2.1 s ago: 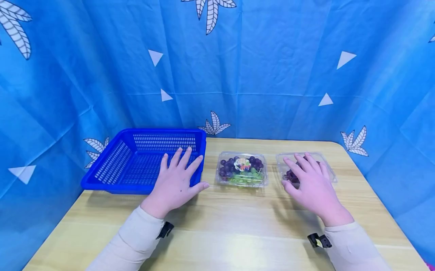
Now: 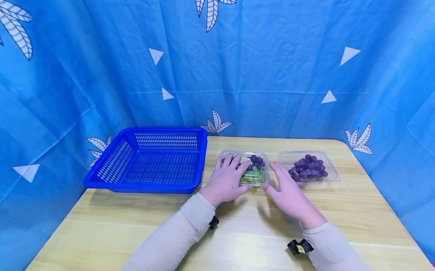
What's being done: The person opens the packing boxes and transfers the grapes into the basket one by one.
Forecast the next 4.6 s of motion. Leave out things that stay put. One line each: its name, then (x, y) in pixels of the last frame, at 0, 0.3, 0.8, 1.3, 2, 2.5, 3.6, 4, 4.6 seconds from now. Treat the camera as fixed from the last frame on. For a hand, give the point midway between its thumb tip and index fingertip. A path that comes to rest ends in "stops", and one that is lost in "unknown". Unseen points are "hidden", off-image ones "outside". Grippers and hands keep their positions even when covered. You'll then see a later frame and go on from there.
left hand: (249, 174) (251, 172) (253, 171) (253, 169) stops

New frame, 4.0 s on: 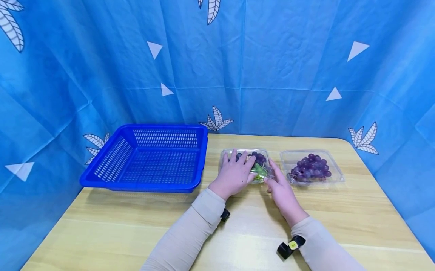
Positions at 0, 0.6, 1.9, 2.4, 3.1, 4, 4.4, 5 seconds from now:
left hand: (254, 164) (253, 167) (245, 168) (241, 164) (246, 162) (234, 142) (236, 144) (246, 158)

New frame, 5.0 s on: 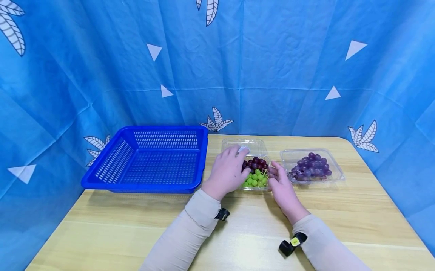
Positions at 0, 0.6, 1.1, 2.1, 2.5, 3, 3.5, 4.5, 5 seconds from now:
dark red grape bunch: (254, 165) (254, 165) (252, 167) (251, 162) (249, 153) (250, 154) (251, 160) (246, 161) (218, 141)
left hand: (246, 158) (248, 166) (250, 171) (248, 168) (247, 156) (248, 153) (249, 159) (245, 146) (221, 121)

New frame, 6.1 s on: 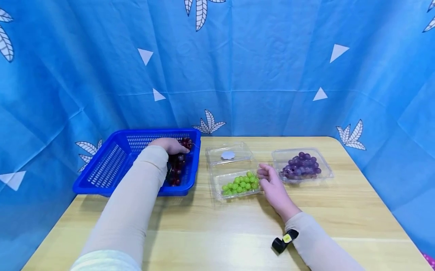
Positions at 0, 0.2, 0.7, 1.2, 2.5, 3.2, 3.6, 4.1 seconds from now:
green grape bunch: (241, 184) (241, 184) (241, 184) (241, 184) (241, 184) (246, 186) (248, 185) (251, 184)
left hand: (179, 151) (179, 151) (180, 148) (183, 143) (243, 161) (247, 183) (246, 188) (249, 184)

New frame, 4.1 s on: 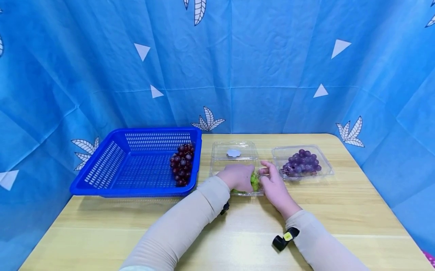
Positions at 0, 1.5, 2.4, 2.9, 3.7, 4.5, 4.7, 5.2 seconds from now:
green grape bunch: (251, 182) (251, 173) (240, 134) (216, 123) (184, 124) (161, 147) (159, 152) (159, 163)
left hand: (249, 182) (250, 175) (242, 133) (218, 119) (187, 117) (165, 133) (162, 137) (160, 154)

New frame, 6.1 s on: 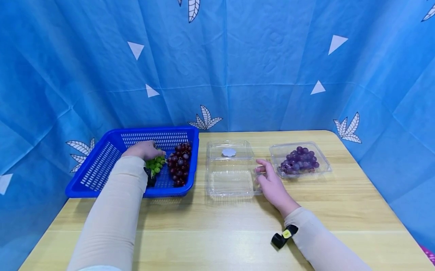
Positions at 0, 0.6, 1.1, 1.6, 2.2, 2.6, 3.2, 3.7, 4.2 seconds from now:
clear box of purple grapes: (300, 160) (300, 160) (300, 160) (300, 160) (300, 160) (300, 160) (300, 160) (293, 162) (278, 162)
left hand: (156, 148) (160, 139) (167, 125) (207, 125) (252, 153) (280, 162) (307, 162) (301, 163) (288, 163)
right hand: (255, 169) (255, 168) (252, 168) (252, 163) (272, 144) (321, 133) (326, 145) (314, 152) (298, 157)

